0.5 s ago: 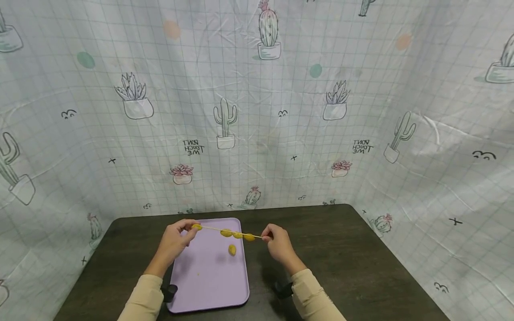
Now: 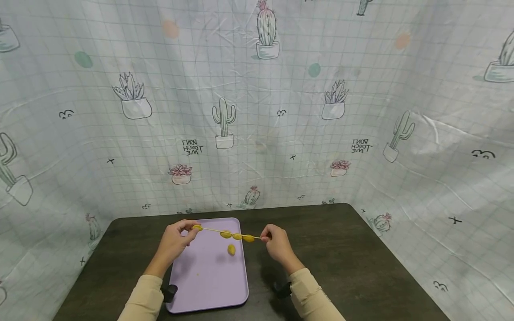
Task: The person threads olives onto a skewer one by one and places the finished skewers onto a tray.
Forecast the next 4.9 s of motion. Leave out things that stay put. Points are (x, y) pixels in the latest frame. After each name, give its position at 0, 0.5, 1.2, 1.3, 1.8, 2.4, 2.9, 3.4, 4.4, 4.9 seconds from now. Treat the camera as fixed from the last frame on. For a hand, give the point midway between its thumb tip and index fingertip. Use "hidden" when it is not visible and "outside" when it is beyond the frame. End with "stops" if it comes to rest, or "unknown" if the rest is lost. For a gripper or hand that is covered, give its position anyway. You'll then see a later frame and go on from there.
wooden skewer with yellow olives: (236, 235) (235, 237) (232, 240) (232, 240) (230, 240) (229, 243) (228, 243) (228, 241) (241, 228) (243, 229)
yellow olive: (198, 227) (198, 230) (200, 234) (199, 234) (201, 234) (203, 238) (205, 238) (206, 236) (221, 222) (223, 223)
left hand: (210, 226) (211, 229) (213, 234) (213, 234) (215, 235) (217, 238) (219, 238) (219, 235) (240, 246) (236, 245)

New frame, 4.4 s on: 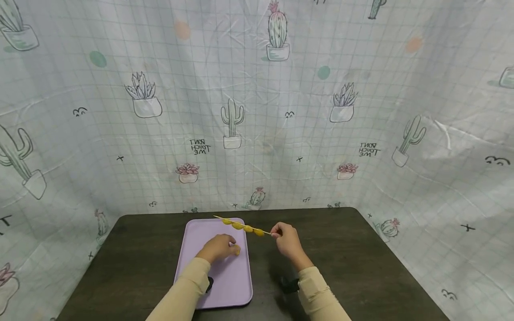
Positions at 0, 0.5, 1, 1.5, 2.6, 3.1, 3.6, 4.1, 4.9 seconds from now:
wooden skewer with yellow olives: (247, 228) (249, 229) (254, 234) (251, 238) (251, 238) (250, 239) (246, 239) (238, 242) (222, 244)
yellow olive: (227, 222) (229, 223) (234, 229) (231, 233) (230, 234) (228, 235) (225, 235) (219, 238) (211, 234)
yellow olive: (236, 251) (232, 245) (213, 225) (213, 227) (214, 228) (215, 231) (213, 231) (209, 234) (205, 229)
left hand: (246, 246) (242, 245) (225, 226) (223, 227) (225, 229) (226, 233) (225, 232) (213, 235) (206, 235)
right hand: (281, 234) (284, 236) (289, 238) (286, 240) (286, 241) (284, 240) (281, 242) (273, 245) (248, 250)

